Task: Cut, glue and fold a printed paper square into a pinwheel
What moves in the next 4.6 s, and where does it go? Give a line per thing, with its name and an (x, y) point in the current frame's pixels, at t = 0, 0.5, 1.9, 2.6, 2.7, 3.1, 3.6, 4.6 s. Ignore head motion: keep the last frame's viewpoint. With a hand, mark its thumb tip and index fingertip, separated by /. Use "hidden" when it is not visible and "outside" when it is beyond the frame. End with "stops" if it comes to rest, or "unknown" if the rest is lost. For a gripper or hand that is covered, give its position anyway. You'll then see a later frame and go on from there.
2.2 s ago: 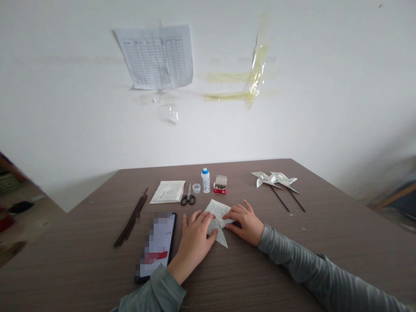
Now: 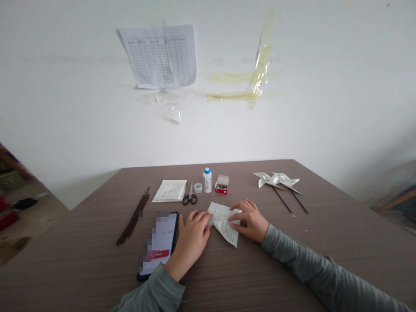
white glue bottle with blue top: (208, 180) (208, 180) (208, 179) (228, 194) (227, 196) (225, 195) (219, 203) (219, 204)
left hand: (203, 225)/(213, 216) (197, 225)/(207, 220) (187, 224)/(198, 219) (196, 224)/(206, 219) (196, 224)/(206, 218) (202, 223)/(209, 216) (209, 231)/(212, 226) (210, 232)/(213, 226)
right hand: (232, 225)/(226, 224) (230, 226)/(227, 222) (217, 186)/(200, 180) (232, 198)/(219, 188) (231, 200)/(220, 187) (218, 204)/(224, 206) (210, 213)/(222, 214) (212, 214)/(223, 214)

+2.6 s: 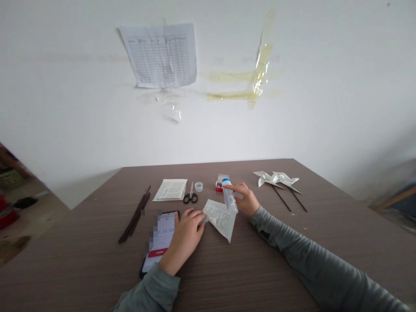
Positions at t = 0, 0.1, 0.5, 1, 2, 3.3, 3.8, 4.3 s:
white glue bottle with blue top: (229, 193) (229, 195) (226, 194) (220, 202) (220, 203) (233, 192) stops
left hand: (198, 222)/(208, 217) (198, 222)/(208, 217) (204, 221)/(210, 214) (210, 229)/(214, 224) (211, 230)/(214, 224) (212, 232)/(215, 221) (210, 232)/(213, 222) (208, 230)/(212, 221)
right hand: (233, 197)/(220, 187) (232, 199)/(221, 186) (219, 203)/(225, 204) (211, 212)/(223, 213) (213, 212)/(224, 213) (232, 193)/(228, 184) (233, 188)/(232, 189) (234, 195)/(238, 188)

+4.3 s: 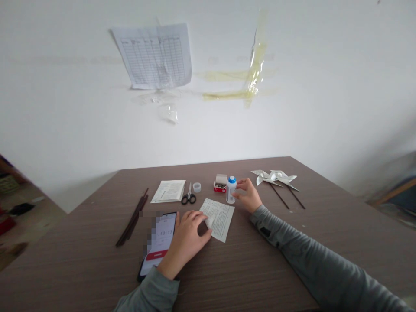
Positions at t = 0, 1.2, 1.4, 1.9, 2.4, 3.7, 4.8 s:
white glue bottle with blue top: (231, 190) (212, 180) (207, 179) stops
right hand: (231, 194)/(235, 187) (211, 183)/(212, 180) (206, 182)/(205, 178) (204, 182)/(203, 177) (216, 183)/(212, 174) (222, 238)/(217, 227) (220, 234)/(215, 222)

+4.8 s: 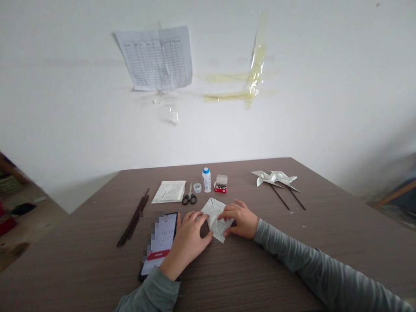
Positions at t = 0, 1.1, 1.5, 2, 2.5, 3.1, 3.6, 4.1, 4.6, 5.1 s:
right hand: (221, 235)/(216, 222) (222, 220)/(221, 224) (221, 218)/(217, 217) (220, 219)/(218, 221) (220, 219)/(216, 222) (220, 219)/(217, 222) (220, 218)/(215, 219) (220, 219)/(216, 222) (220, 219)/(214, 221) (219, 225)/(215, 220)

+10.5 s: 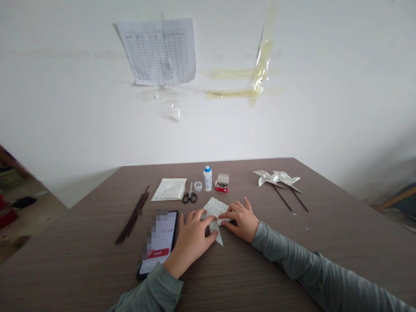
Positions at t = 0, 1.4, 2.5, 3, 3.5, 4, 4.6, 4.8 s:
left hand: (210, 231)/(216, 220) (210, 232)/(216, 220) (211, 230)/(215, 219) (210, 230)/(215, 218) (210, 229)/(213, 217) (206, 229)/(210, 216) (202, 229)/(214, 212) (202, 227)/(213, 212)
right hand: (221, 222)/(216, 220) (221, 222)/(216, 219) (221, 223)/(214, 219) (220, 224)/(215, 219) (221, 223)/(217, 220) (225, 215)/(220, 216) (232, 219)/(216, 218) (231, 220)/(218, 216)

